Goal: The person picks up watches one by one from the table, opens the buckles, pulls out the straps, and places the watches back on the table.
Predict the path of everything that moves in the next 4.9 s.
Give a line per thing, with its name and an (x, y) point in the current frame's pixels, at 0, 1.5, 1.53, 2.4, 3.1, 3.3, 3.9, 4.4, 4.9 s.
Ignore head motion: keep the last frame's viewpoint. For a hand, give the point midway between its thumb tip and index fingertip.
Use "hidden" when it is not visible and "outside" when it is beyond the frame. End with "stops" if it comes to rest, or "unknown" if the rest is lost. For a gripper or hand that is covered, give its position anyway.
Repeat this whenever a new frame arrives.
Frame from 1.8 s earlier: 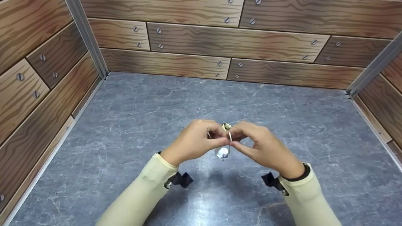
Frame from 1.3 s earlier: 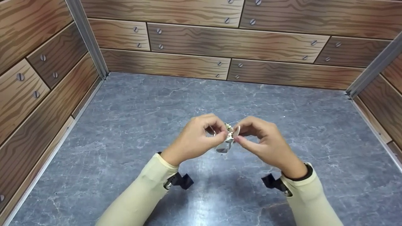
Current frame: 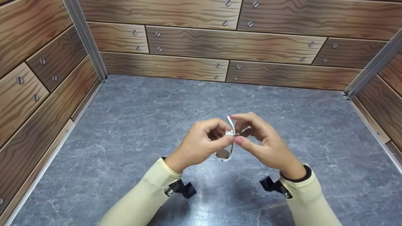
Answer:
white wristwatch: (227, 143) (231, 131) (231, 131) (229, 136) (210, 146) (197, 149) (181, 142) (181, 137) (185, 135)
left hand: (237, 140) (234, 133) (234, 132) (230, 124) (218, 120) (208, 123) (191, 129) (191, 133) (191, 133)
right hand: (238, 134) (239, 135) (240, 134) (246, 127) (240, 121) (228, 127) (204, 130) (202, 133) (205, 130)

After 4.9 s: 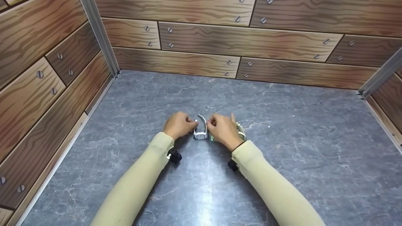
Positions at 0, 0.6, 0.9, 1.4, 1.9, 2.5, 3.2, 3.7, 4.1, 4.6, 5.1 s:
white wristwatch: (200, 130) (206, 122) (206, 122) (206, 122) (206, 122) (206, 122) (206, 122) hidden hidden hidden hidden
mint green wristwatch: (212, 137) (212, 137) (212, 137) (219, 133) (232, 125) (253, 120) (255, 127) (251, 129) (247, 129) (243, 132) (242, 131)
left hand: (201, 129) (214, 119) (219, 134) (220, 140) (230, 133) (247, 135) (254, 130) (248, 134) (244, 133) (241, 139) (241, 137)
right hand: (215, 126) (266, 120) (250, 135) (240, 143) (245, 137) (263, 115) (263, 119) (259, 122) (254, 126) (248, 132) (250, 132)

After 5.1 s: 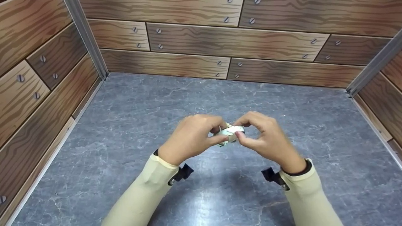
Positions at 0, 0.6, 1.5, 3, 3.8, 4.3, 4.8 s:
left hand: (232, 138) (234, 137) (236, 133) (240, 141) stops
right hand: (240, 134) (240, 134) (238, 134) (240, 138) (245, 140) stops

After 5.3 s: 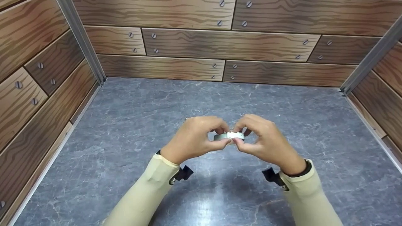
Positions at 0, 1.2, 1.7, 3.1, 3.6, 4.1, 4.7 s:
mint green wristwatch: (229, 136) (230, 134) (231, 135) (231, 133) (233, 132) (232, 128) (228, 138)
right hand: (240, 139) (239, 138) (236, 138) (241, 137) (243, 135) (250, 129) (241, 139)

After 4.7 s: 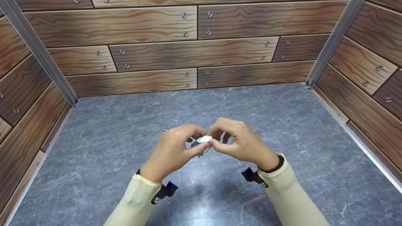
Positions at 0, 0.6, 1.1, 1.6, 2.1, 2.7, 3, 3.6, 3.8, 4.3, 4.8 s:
mint green wristwatch: (203, 143) (206, 149) (203, 158) (198, 152) (201, 153) (200, 141) (202, 147) (205, 151) stops
left hand: (215, 143) (216, 148) (216, 154) (214, 148) (214, 146) stops
right hand: (215, 142) (219, 146) (218, 153) (216, 148) (220, 144) (214, 139) (216, 144) (220, 143) (217, 144) stops

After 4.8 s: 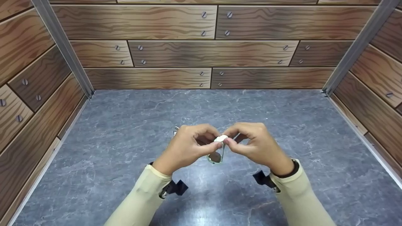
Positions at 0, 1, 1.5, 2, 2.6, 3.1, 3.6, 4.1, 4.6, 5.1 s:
left hand: (228, 146) (226, 146) (226, 147) (225, 143) (222, 138) (223, 147) (222, 151) (220, 149) (221, 141) (225, 141)

